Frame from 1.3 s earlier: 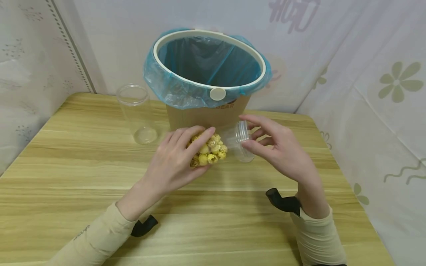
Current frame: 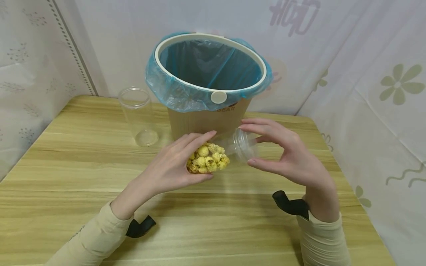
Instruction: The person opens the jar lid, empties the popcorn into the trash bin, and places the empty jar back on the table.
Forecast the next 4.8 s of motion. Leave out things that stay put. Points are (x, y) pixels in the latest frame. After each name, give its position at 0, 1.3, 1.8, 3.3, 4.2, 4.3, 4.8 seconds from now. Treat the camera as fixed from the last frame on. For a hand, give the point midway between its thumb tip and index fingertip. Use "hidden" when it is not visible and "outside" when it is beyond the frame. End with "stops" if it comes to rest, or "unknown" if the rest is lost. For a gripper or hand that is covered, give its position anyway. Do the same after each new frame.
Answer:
clear plastic jar: (214, 152) (218, 147) (217, 145) (217, 144) (216, 144) (215, 144) (213, 141)
clear jar lid: (247, 146) (268, 125) (269, 125) (268, 142) (267, 144) (267, 143) (271, 146)
yellow popcorn: (207, 159) (207, 154) (206, 152) (204, 150) stops
left hand: (208, 156) (205, 151) (204, 149) (204, 148) (203, 148) stops
right hand: (241, 147) (257, 126) (257, 125) (259, 140) (259, 143) (258, 142) (258, 133)

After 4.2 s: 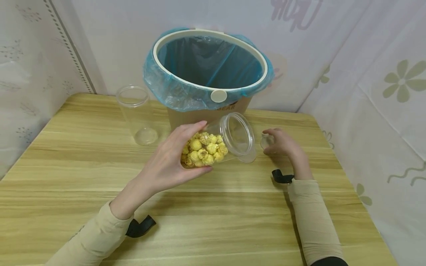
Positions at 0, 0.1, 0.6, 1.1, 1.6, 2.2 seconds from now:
clear plastic jar: (216, 144) (215, 144) (213, 141) (210, 134) (207, 121) (188, 93)
yellow popcorn: (204, 150) (203, 150) (201, 149) (197, 143) (193, 133) (173, 111)
left hand: (203, 148) (203, 148) (200, 147) (196, 141) (192, 129) (174, 106)
right hand: (259, 142) (259, 140) (258, 131) (263, 112) (275, 82) (271, 55)

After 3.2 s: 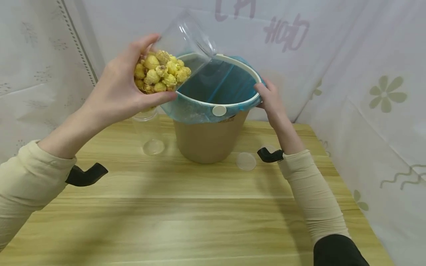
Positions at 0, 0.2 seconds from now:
clear plastic jar: (174, 57) (174, 47)
yellow popcorn: (160, 72) (161, 62)
left hand: (161, 67) (162, 57)

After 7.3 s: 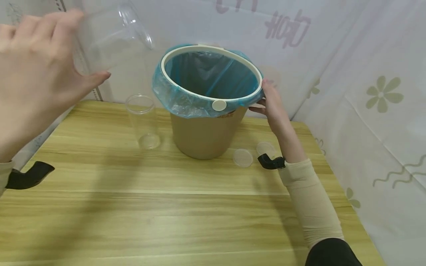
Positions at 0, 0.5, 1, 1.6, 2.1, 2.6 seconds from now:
clear plastic jar: hidden (89, 65) (91, 100) (102, 123) (109, 128) (110, 130)
right hand: (253, 80) (256, 93) (259, 106) (256, 117) (255, 123) (254, 125)

